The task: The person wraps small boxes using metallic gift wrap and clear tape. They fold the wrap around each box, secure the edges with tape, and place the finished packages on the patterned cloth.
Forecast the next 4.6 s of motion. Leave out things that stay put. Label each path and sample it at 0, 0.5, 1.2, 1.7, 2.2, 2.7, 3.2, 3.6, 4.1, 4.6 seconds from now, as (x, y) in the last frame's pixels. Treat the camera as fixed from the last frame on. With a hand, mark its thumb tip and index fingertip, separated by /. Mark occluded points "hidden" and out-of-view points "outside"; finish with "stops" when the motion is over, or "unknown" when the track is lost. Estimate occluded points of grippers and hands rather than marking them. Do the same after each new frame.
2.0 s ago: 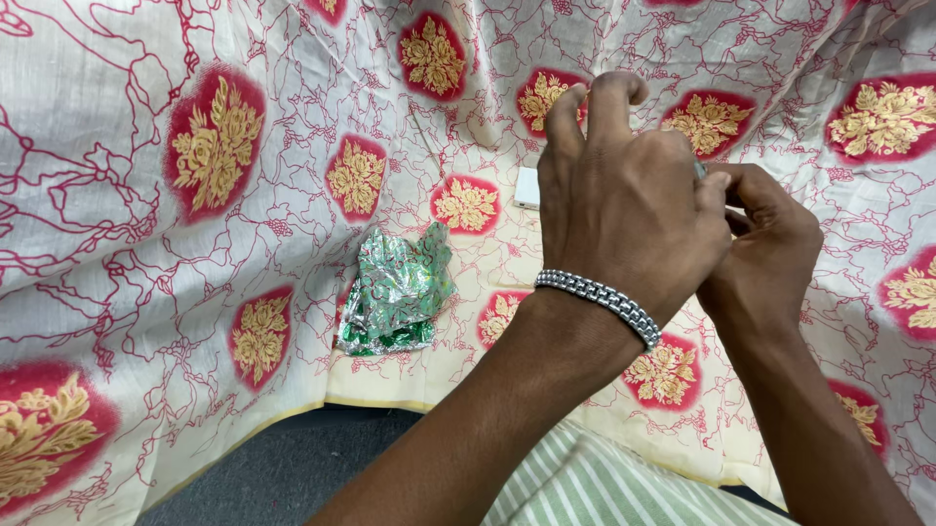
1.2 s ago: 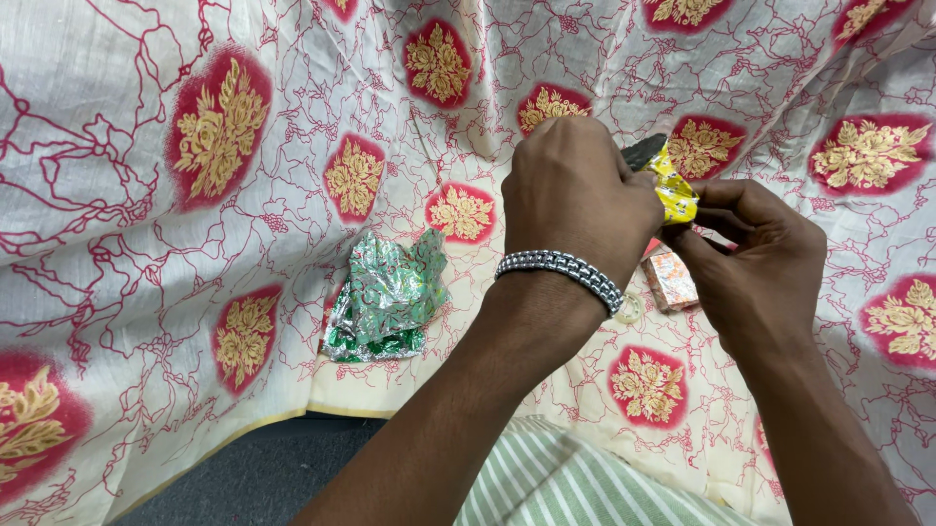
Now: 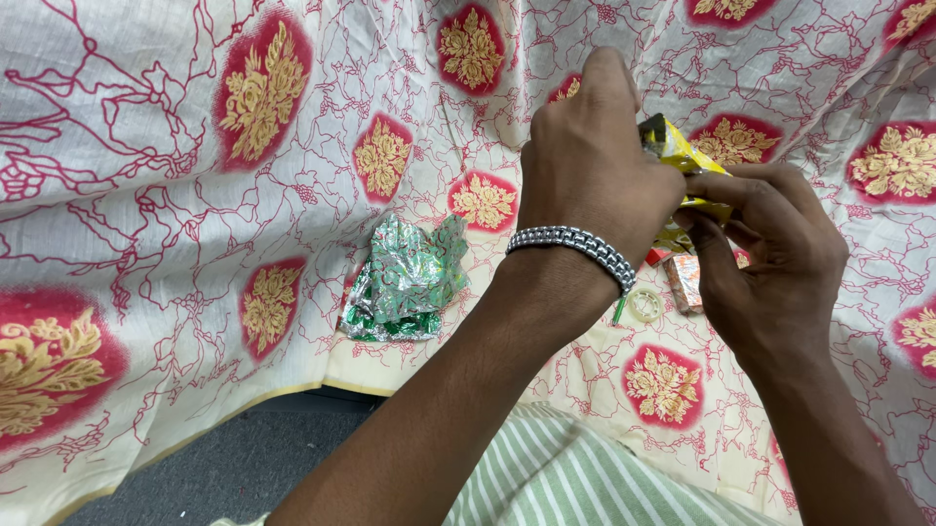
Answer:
small box in yellow metallic gift wrap: (684, 178) (685, 180) (723, 174) (744, 156) (761, 159) (772, 160) (766, 166) (751, 162) (737, 159) (706, 158)
left hand: (657, 159)/(626, 107) (586, 82)/(585, 67) (660, 188)/(674, 135) (658, 177)/(697, 117) (691, 188)/(722, 138) (720, 179)/(756, 122) (726, 189)/(754, 138) (711, 177)/(735, 126) (694, 173)/(710, 109) (707, 140)/(641, 110)
right hand: (697, 218)/(693, 183) (691, 208)/(704, 177) (723, 209)/(736, 168) (741, 193)/(745, 157) (743, 194)/(757, 161) (761, 191)/(774, 165) (762, 197)/(776, 162) (767, 194)/(792, 132) (843, 146)/(827, 126) (714, 193)/(783, 144)

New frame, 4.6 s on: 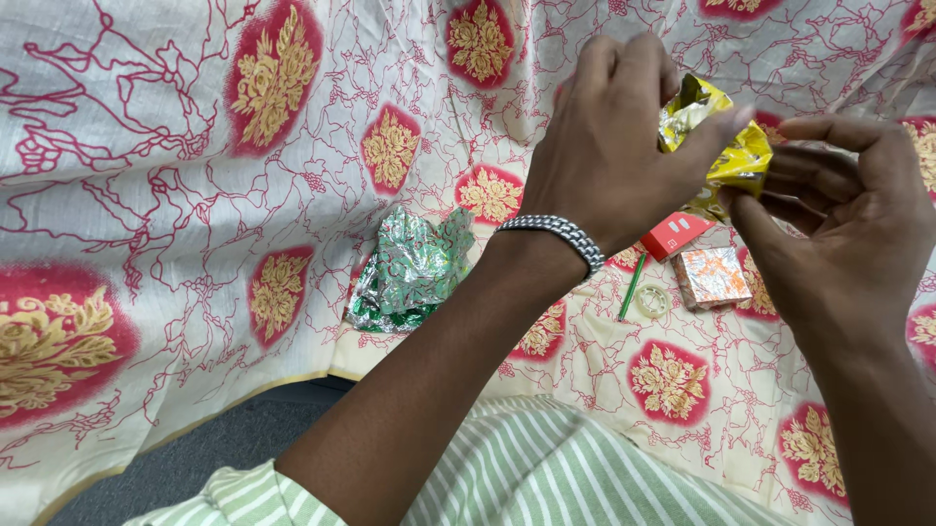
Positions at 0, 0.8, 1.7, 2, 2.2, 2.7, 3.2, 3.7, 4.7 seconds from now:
small box in yellow metallic gift wrap: (717, 149) (700, 179) (701, 158) (686, 165) (700, 168) (691, 164) (693, 168) (684, 169) (668, 167)
left hand: (719, 131)/(651, 100) (665, 179)/(642, 148) (681, 110)/(614, 107) (632, 87)/(605, 78) (672, 124)/(624, 137) (652, 147)/(620, 173) (665, 145)/(648, 155) (663, 146)/(650, 154) (661, 138)/(657, 137)
right hand: (725, 185)/(797, 135) (703, 198)/(747, 173) (710, 192)/(770, 174) (704, 196)/(759, 178) (706, 194)/(763, 181) (706, 198)/(761, 183) (698, 201)/(749, 186) (690, 206)/(739, 182) (671, 200)/(719, 182)

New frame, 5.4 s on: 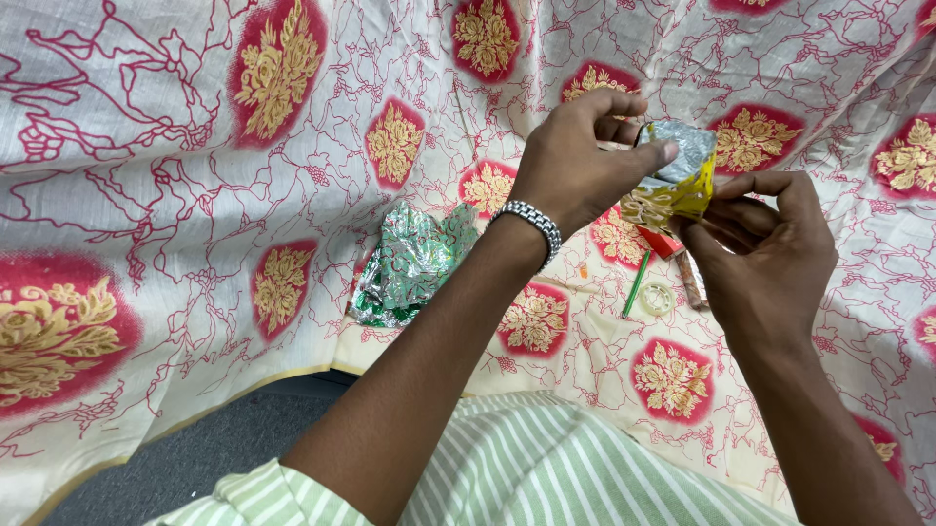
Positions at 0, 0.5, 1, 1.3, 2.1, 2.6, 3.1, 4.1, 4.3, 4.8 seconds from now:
small box in yellow metallic gift wrap: (673, 178) (718, 188) (716, 131) (714, 139) (743, 156) (734, 157) (627, 212) (605, 253) (606, 255) (600, 263)
left hand: (670, 148)/(641, 108) (658, 139)/(669, 100) (631, 149)/(661, 82) (628, 162)/(671, 87) (671, 176)/(705, 99) (664, 186)/(685, 114) (596, 239)/(591, 194) (583, 269)/(585, 229) (581, 271)/(585, 231) (578, 279)/(580, 239)
right hand: (683, 217)/(733, 194) (712, 223)/(760, 191) (829, 165)/(854, 143) (732, 166)/(762, 150) (775, 152)/(773, 156) (803, 154)/(826, 137) (691, 208)/(700, 220) (624, 257)/(636, 257) (619, 264)/(640, 260) (621, 262)/(624, 262)

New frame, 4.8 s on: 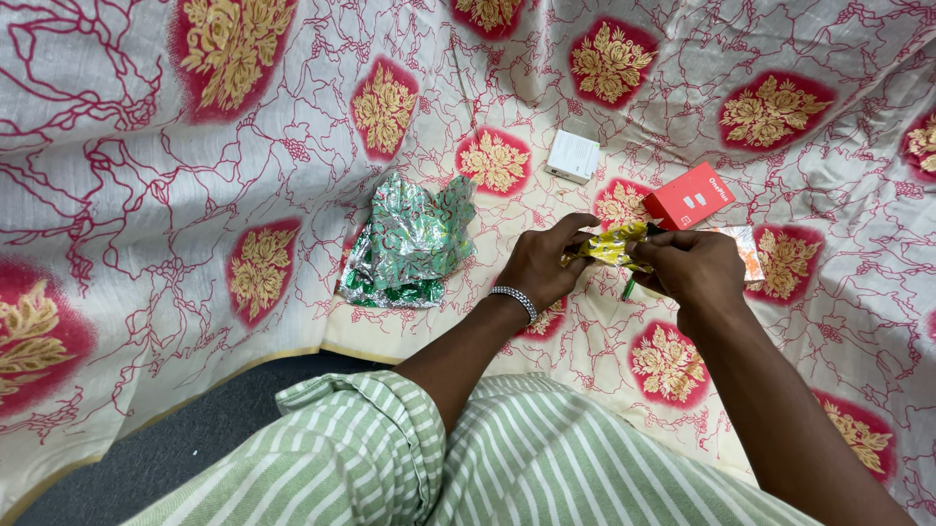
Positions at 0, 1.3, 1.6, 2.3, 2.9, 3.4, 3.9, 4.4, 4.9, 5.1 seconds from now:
small box in yellow metallic gift wrap: (614, 245) (602, 261) (604, 264) (610, 266) (597, 266) (603, 265) (600, 257) stops
left hand: (590, 262)/(595, 219) (567, 273)/(574, 238) (592, 274)/(585, 251) (601, 255)/(609, 245) (571, 279)/(577, 242) (570, 278)/(587, 266) stops
right hand: (638, 246)/(641, 244) (622, 261)/(626, 254) (622, 263)/(627, 258) (615, 263)/(628, 259) (622, 260)/(626, 258) (621, 260)/(625, 258) (619, 303)/(624, 260) (603, 265)/(621, 229) (621, 270)/(628, 248) (645, 248)/(639, 234)

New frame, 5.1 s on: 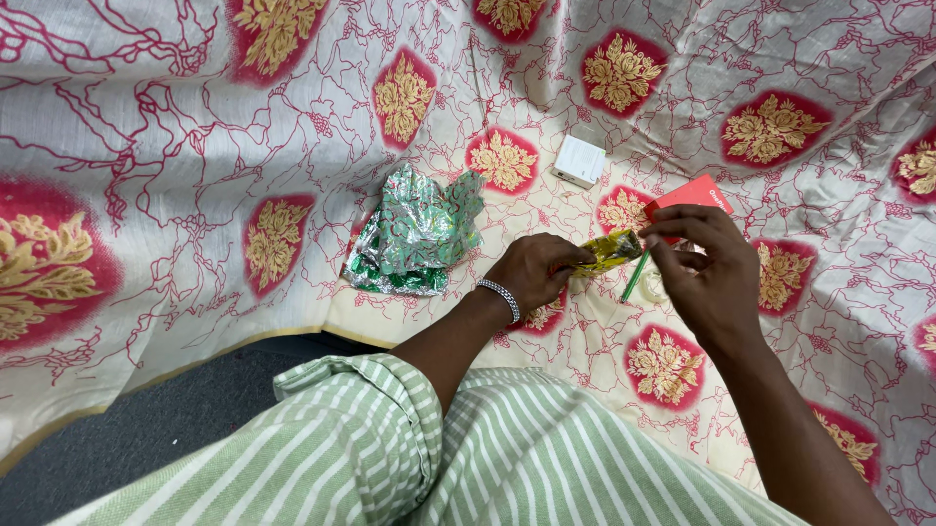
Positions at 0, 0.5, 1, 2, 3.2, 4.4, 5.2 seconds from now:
small box in yellow metallic gift wrap: (608, 250) (607, 252) (609, 253) (602, 254) (596, 258) (702, 193) (716, 204)
left hand: (571, 272)/(587, 258) (571, 272)/(595, 260) (566, 271)/(594, 258) (562, 274)/(595, 258) (572, 281)/(598, 266) (702, 202)/(706, 162) (754, 151)/(707, 145)
right hand: (653, 243)/(648, 230) (660, 252)/(639, 241) (615, 271)/(610, 248) (621, 283)/(615, 262) (617, 283)/(615, 256) (699, 217)/(740, 178) (721, 231)/(764, 196)

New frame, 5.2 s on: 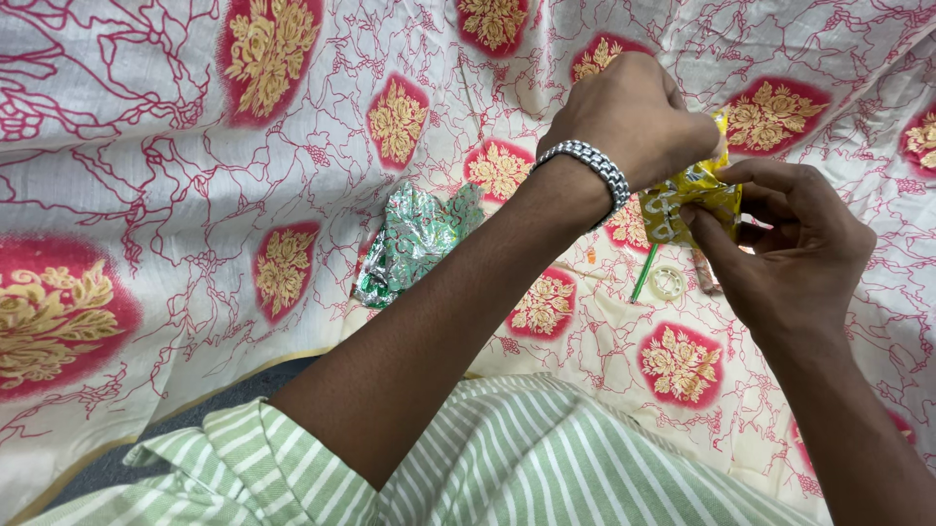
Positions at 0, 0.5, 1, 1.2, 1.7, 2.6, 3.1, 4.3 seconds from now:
small box in yellow metallic gift wrap: (690, 190) (704, 182) (706, 200) (708, 199) (709, 200) (745, 192) (747, 188) (738, 191)
left hand: (717, 136)/(676, 135) (690, 119)/(676, 138) (676, 165)/(670, 169) (684, 159)/(673, 158) (690, 159)/(671, 161) (709, 202)/(785, 120) (717, 195)/(766, 127) (708, 202)/(741, 145)
right hand: (699, 214)/(734, 178) (710, 197)/(768, 161) (710, 213)/(777, 179) (714, 215)/(783, 180) (718, 216)/(744, 178) (763, 201)/(800, 169) (768, 203)/(804, 174) (756, 207)/(787, 177)

